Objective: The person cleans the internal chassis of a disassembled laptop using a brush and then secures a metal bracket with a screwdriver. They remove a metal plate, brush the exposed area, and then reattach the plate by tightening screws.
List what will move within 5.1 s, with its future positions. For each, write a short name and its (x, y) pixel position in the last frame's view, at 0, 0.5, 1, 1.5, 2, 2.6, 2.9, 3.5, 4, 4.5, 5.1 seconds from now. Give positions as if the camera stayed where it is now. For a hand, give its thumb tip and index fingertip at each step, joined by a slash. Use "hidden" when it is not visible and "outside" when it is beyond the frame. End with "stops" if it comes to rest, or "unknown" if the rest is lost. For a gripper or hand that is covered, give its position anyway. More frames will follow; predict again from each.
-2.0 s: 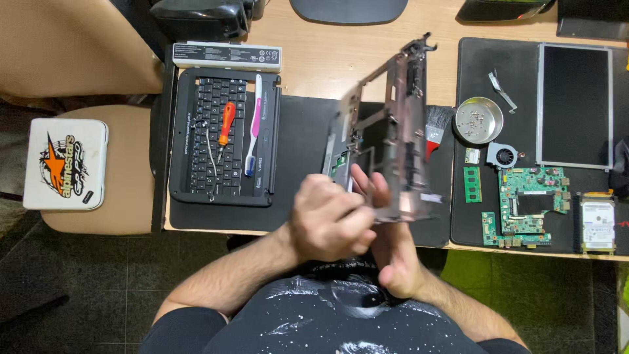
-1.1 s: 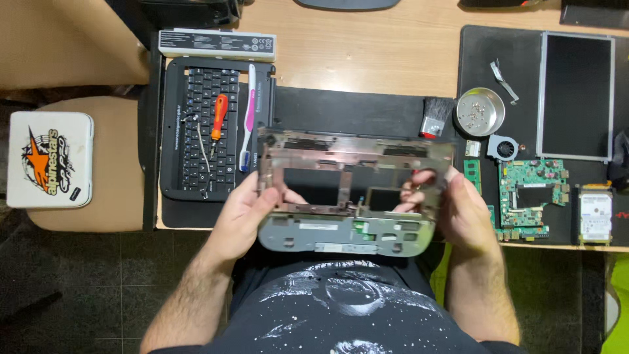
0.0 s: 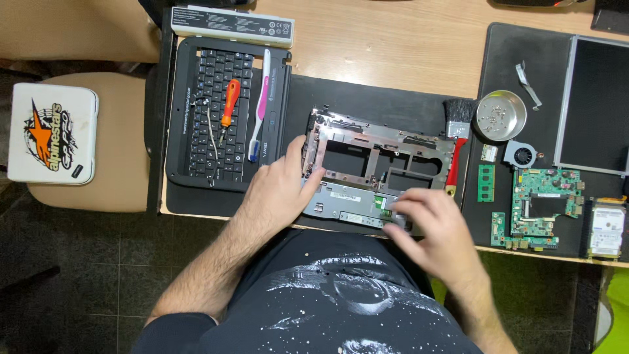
laptop palmrest chassis frame: (374, 172) (368, 154) stops
silver metal plate with cutouts: (362, 206) (359, 188) stops
orange-handled screwdriver: (229, 110) (229, 110) (229, 110) (227, 101) (386, 213) (463, 195) (461, 193) (455, 192) (457, 190) (451, 195) (446, 187)
left hand: (320, 171)/(306, 140) (309, 177)/(296, 145) (230, 128)/(215, 120) (219, 120)/(214, 125) (364, 212)/(369, 207) (367, 212)/(362, 208) (404, 210)/(408, 203) (406, 207)/(417, 201) (407, 206)/(415, 201) (406, 207)/(415, 201) (397, 204)/(411, 197)
right hand: (391, 225)/(390, 208) (369, 216)/(369, 211) (366, 211)/(366, 208) (368, 207)/(371, 205) (379, 214)/(378, 206) (445, 198)/(502, 190) (449, 194)/(495, 188) (442, 192)/(482, 187) (446, 192)/(486, 185) (444, 201)/(471, 195) (461, 189)/(461, 181)

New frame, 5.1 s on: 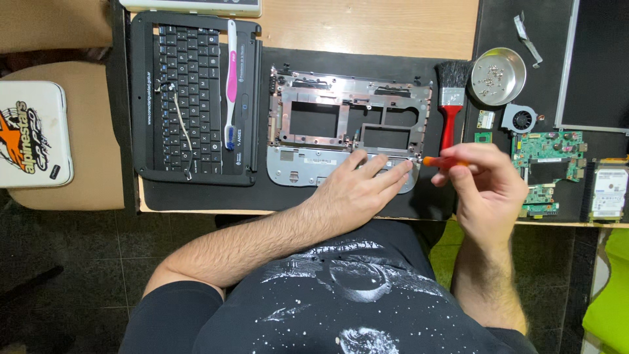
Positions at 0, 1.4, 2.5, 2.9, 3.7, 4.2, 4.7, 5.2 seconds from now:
orange-handled screwdriver: (440, 162) (440, 154) (456, 155) (481, 154) (481, 132) (440, 140) (317, 147) (299, 124)
left hand: (389, 184)/(404, 176) (389, 183)/(399, 174) (390, 181)/(401, 173) (382, 177)/(402, 172) (386, 182)/(400, 175) (344, 198)/(348, 192) (292, 181)/(281, 174) (290, 183)/(288, 179)
right hand: (455, 165)/(455, 155) (469, 151)/(451, 142) (475, 152)/(465, 147) (513, 151)/(501, 149) (460, 126)/(472, 126) (413, 150)/(445, 115) (309, 160)/(299, 120) (296, 136)/(299, 89)

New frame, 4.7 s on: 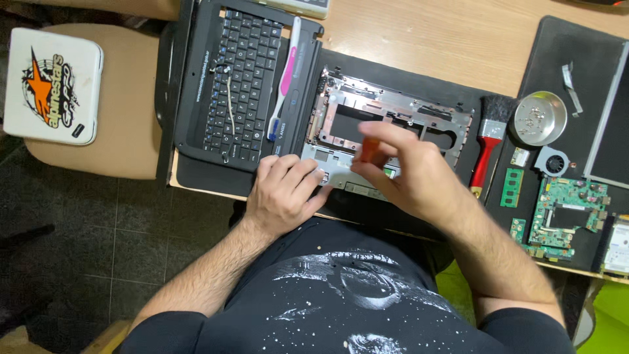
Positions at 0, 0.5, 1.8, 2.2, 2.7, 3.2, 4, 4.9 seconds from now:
orange-handled screwdriver: (369, 152) (352, 128) (334, 138) (328, 149) (327, 149) (326, 146) stops
right hand: (356, 164)/(359, 124) (345, 138)/(360, 94) (321, 143)/(342, 122) (320, 153)/(331, 142) (325, 154)/(328, 142) (331, 140)/(320, 134) (339, 135)/(310, 121) (328, 147)/(320, 137)

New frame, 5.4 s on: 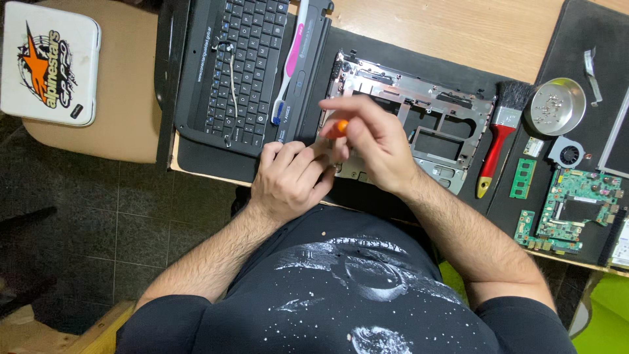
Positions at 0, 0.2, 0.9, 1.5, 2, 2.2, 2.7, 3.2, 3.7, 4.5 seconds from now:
orange-handled screwdriver: (339, 128) (340, 123) (352, 118) (490, 144) (556, 149) (559, 149) (479, 169) (461, 159) (455, 121) (443, 205)
left hand: (333, 164)/(322, 167) (334, 164)/(323, 166) (331, 164)/(322, 168) (337, 167)/(329, 159) (338, 165)/(326, 160) (338, 165)/(326, 160) (378, 184)/(369, 166) (386, 184)/(385, 159) (384, 185)/(391, 152) (381, 186)/(390, 155)
right hand: (344, 124)/(325, 112) (341, 124)/(334, 113) (348, 120)/(345, 108) (454, 149)/(478, 132) (532, 144)/(553, 149) (537, 142)/(555, 146) (454, 165)/(486, 153) (439, 155)/(464, 148) (441, 132)/(464, 90) (435, 204)/(444, 195)

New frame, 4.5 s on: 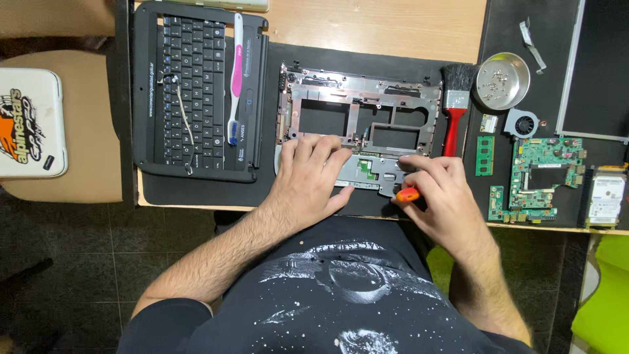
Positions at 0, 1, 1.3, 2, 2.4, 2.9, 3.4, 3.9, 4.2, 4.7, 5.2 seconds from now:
silver metal plate with cutouts: (351, 170) (335, 157) (228, 109) (199, 103) stops
orange-handled screwdriver: (409, 195) (435, 201) (399, 187) (369, 185) (354, 191) (330, 200) (243, 152) (236, 148) stops
red-handled paintbrush: (454, 117) (454, 117) (454, 117) (454, 117) (454, 117) (454, 117) (454, 117) (454, 117) (454, 117) (455, 120) (492, 120)
left hand: (347, 187)/(347, 156) (326, 180)/(311, 149) (239, 131)/(203, 118) (212, 109)/(176, 99) (223, 115)/(201, 107) (336, 204)/(335, 194) (248, 159)/(246, 146) (239, 155)/(231, 143) (251, 152)/(239, 145) (330, 184)/(318, 185) (315, 181)/(305, 183)
right hand: (402, 195)/(407, 186) (419, 201)/(424, 183) (400, 190)/(398, 162) (375, 191)/(368, 177) (360, 197)/(361, 185) (340, 199)/(337, 199) (374, 191)/(382, 174) (368, 193)/(365, 190) (435, 160)/(432, 152) (449, 133)/(467, 120) (483, 128)/(502, 124)

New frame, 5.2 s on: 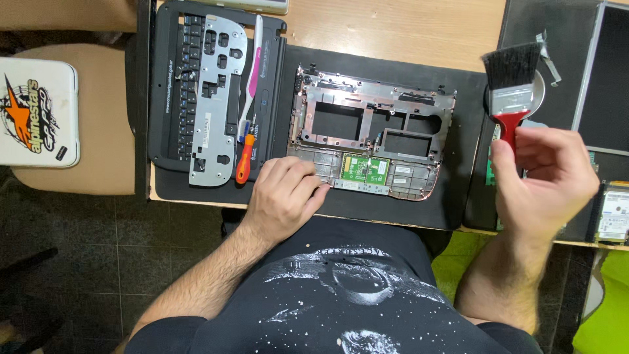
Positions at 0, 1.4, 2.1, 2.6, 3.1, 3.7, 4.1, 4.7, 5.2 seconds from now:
red-handled paintbrush: (510, 128) (364, 166) (388, 178) (457, 194) (473, 193) (471, 191) (444, 187) (485, 211) (447, 207)
left hand: (328, 182)/(317, 183) (308, 179)/(288, 179) (311, 181)/(291, 178) (321, 184)/(300, 178) (329, 185)/(309, 185) (327, 183)/(304, 186) (326, 183)/(304, 184) (335, 179)/(315, 173) (382, 159)/(373, 134)
right hand: (500, 136)/(520, 132) (360, 158)/(389, 177) (388, 172)/(415, 194) (472, 195)/(502, 195) (489, 185)/(511, 193) (493, 180)/(512, 196) (453, 188)/(470, 198) (509, 198)/(534, 200) (478, 189)/(479, 187)

